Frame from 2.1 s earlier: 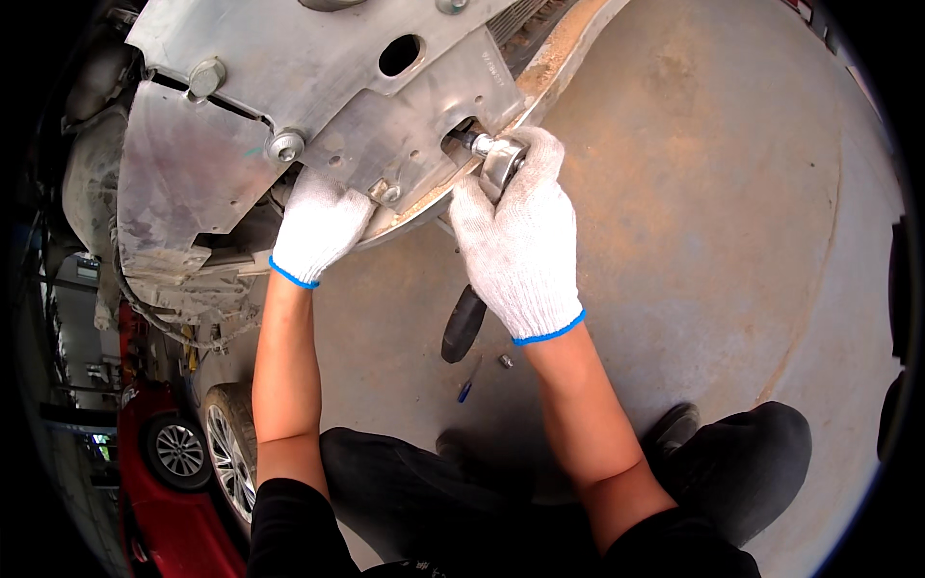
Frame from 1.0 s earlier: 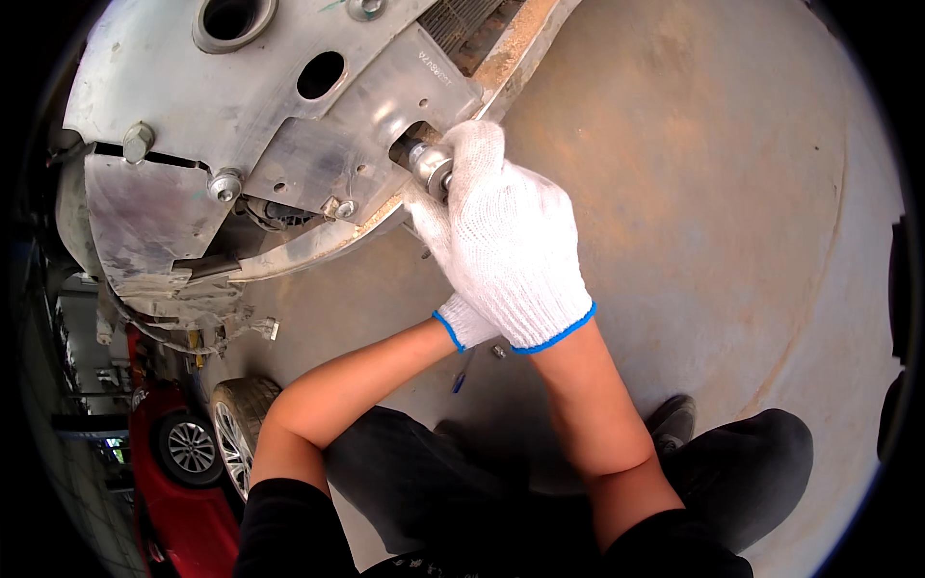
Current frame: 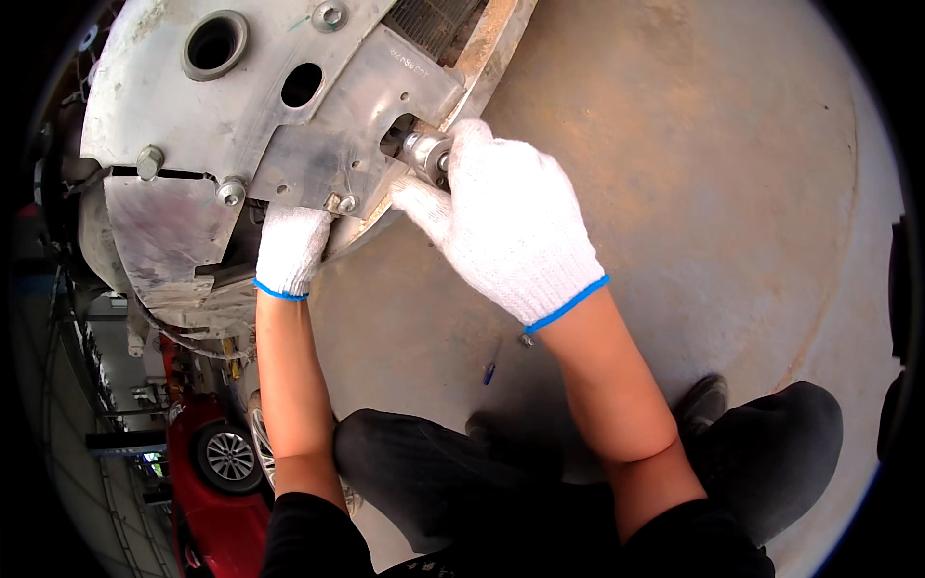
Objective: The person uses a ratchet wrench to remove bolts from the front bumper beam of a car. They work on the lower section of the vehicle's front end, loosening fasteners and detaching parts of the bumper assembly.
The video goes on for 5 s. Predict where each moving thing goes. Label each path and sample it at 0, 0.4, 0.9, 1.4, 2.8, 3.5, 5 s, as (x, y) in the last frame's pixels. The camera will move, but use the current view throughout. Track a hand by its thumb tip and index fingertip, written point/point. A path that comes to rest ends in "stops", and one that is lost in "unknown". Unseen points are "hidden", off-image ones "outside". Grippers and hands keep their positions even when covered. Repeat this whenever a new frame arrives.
ratchet wrench with black handle: (438, 162) (468, 264) (459, 270) (476, 255) (467, 258) (559, 158) (537, 196)
chrome socket: (408, 144) (412, 145) (411, 144) (423, 136) (423, 143) hidden (507, 127)
left hand: (326, 198)/(326, 166) (333, 196)/(331, 174) (347, 191)/(344, 171) (343, 194)/(343, 170) (349, 182)/(341, 168) (328, 189)/(329, 159) (389, 165)/(401, 147)
right hand: (412, 184)/(453, 156) (407, 187)/(453, 170) (401, 189)/(452, 157) (422, 167)/(468, 158) (420, 180)/(458, 160) (434, 177)/(412, 103) (491, 160)/(542, 149)

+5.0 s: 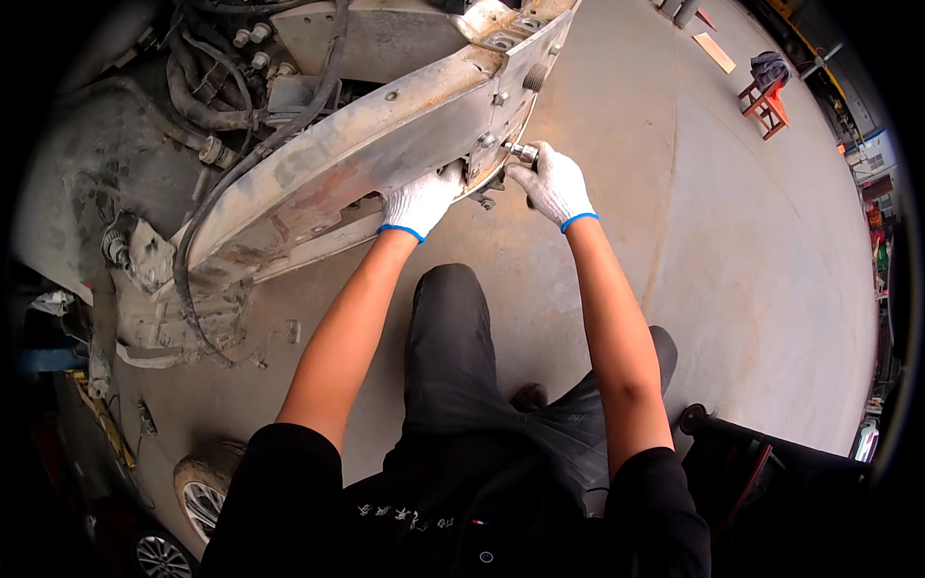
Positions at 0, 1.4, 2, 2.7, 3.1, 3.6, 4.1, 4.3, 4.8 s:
ratchet wrench with black handle: (530, 185) (526, 229) (515, 164) (530, 204) (526, 161) (563, 143) (528, 148) (521, 219) (530, 203)
chrome socket: (516, 149) (512, 140) (514, 142) (515, 137) (518, 141) (517, 135) (529, 131) (525, 137) (518, 143)
left hand: (457, 160)/(443, 151) (451, 151)/(440, 153) (453, 157)/(442, 155) (459, 158)/(450, 155) (459, 163)/(448, 161) (455, 151)/(445, 154) (456, 172)/(442, 178) (459, 178)/(445, 181) (456, 170)/(439, 167)
right hand: (511, 165)/(528, 162) (510, 157)/(514, 151) (511, 155)/(512, 150) (511, 150)/(514, 149) (520, 153)/(528, 145) (523, 145)/(526, 136) (524, 144)/(530, 140) (521, 150)/(523, 150) (518, 154)/(522, 151)

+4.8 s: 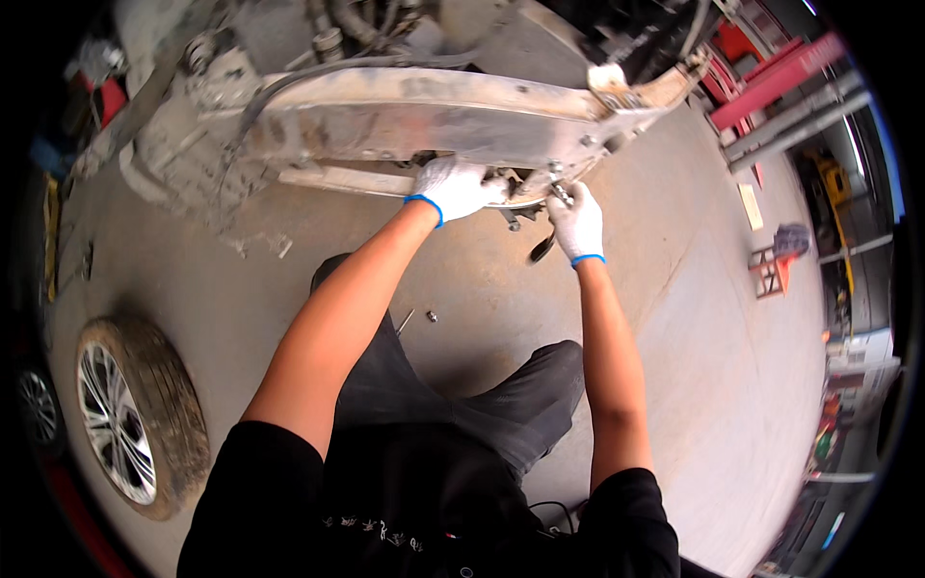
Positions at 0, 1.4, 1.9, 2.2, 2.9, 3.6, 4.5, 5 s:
ratchet wrench with black handle: (552, 237) (499, 309) (501, 338) stops
chrome socket: (558, 191) (456, 285) (494, 254) (546, 185) (539, 183) stops
left hand: (501, 184)/(485, 176) (450, 269)/(445, 280) (478, 234)/(470, 242) (469, 164)/(453, 161) (459, 169)/(440, 170) stops
right hand: (553, 200)/(557, 199) (487, 302)/(490, 298) (518, 260)/(497, 269) (559, 192)/(538, 209) (548, 190)/(548, 188) (549, 181)/(521, 200) (536, 183)/(527, 193) (548, 178)/(530, 195)

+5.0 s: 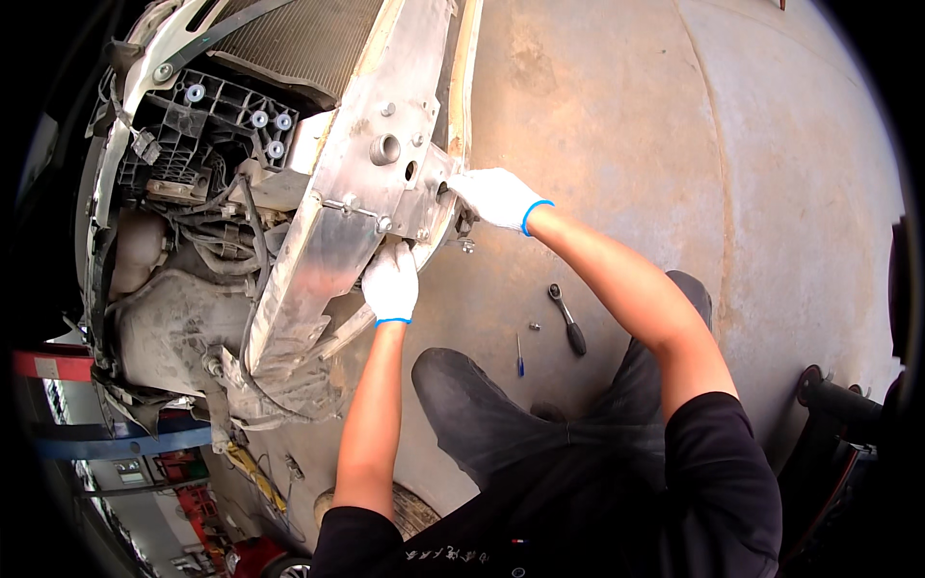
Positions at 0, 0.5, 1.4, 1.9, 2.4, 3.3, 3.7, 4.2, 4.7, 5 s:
right hand: (446, 186)/(466, 200) (455, 203)/(461, 189) (450, 193)/(464, 211) (446, 194)/(459, 200) (452, 189)/(468, 210) (453, 200)/(456, 190) (446, 192)/(472, 210) (453, 203)/(464, 189) (452, 184)/(475, 219) (452, 186)/(469, 215)

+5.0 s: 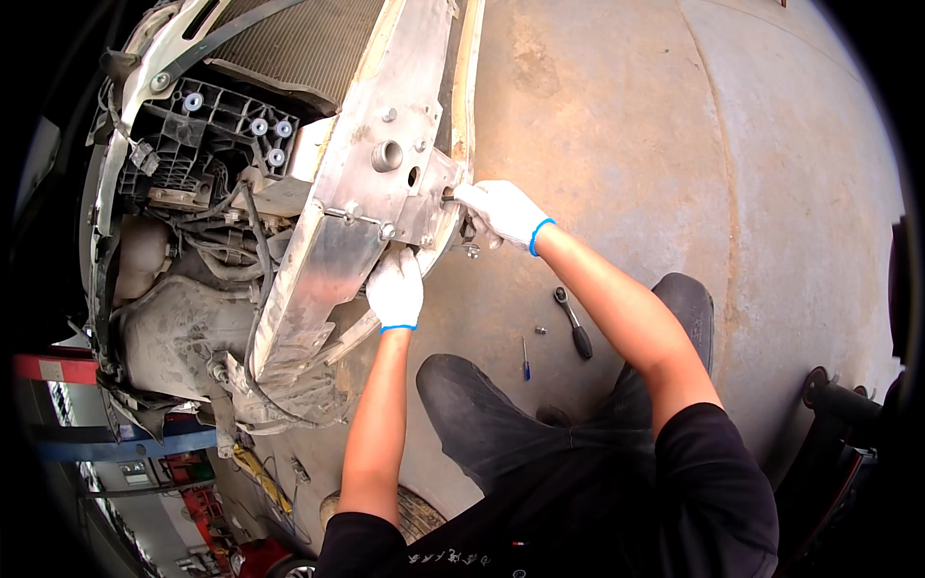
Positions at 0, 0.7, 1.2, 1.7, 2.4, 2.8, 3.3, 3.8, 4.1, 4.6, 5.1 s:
chrome socket: (451, 195) (458, 199) (460, 200) (453, 195) (454, 196) (472, 207) hidden hidden hidden hidden hidden
metal bolt: hidden (447, 198) (447, 199) (446, 198) hidden hidden hidden hidden hidden hidden (463, 189)
right hand: (456, 190)/(473, 218) (457, 210)/(478, 209) (461, 210)/(466, 192) (462, 203)/(460, 194) (468, 211)/(457, 206) (479, 206)/(474, 199) (447, 205)/(456, 204) (447, 199)/(454, 199) (455, 213)/(454, 201) (455, 209)/(449, 198) (468, 196)/(472, 194)

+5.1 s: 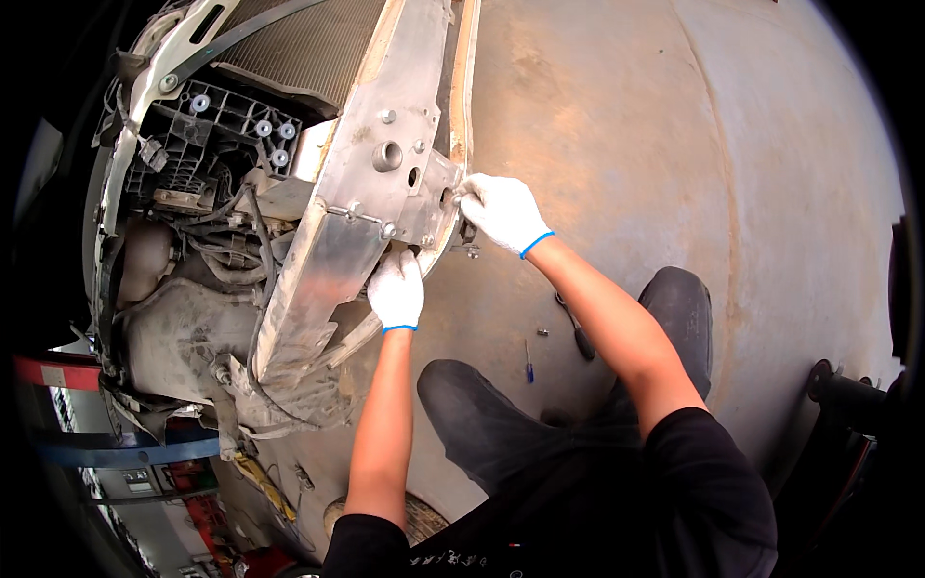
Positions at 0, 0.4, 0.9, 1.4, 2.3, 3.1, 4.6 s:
metal bolt: (458, 194) hidden hidden hidden (585, 279) (585, 279) hidden
left hand: (404, 255)/(404, 264) (383, 256)/(384, 250) (383, 259)/(377, 279) (381, 254)/(381, 262) (424, 250)/(412, 258) (429, 244)/(428, 249) (443, 246)/(449, 236)
right hand: (464, 201)/(467, 199) (542, 263)/(549, 264) (567, 273)/(572, 276) (564, 242)/(569, 238) (395, 266)/(377, 260) (420, 258)/(397, 265) unknown

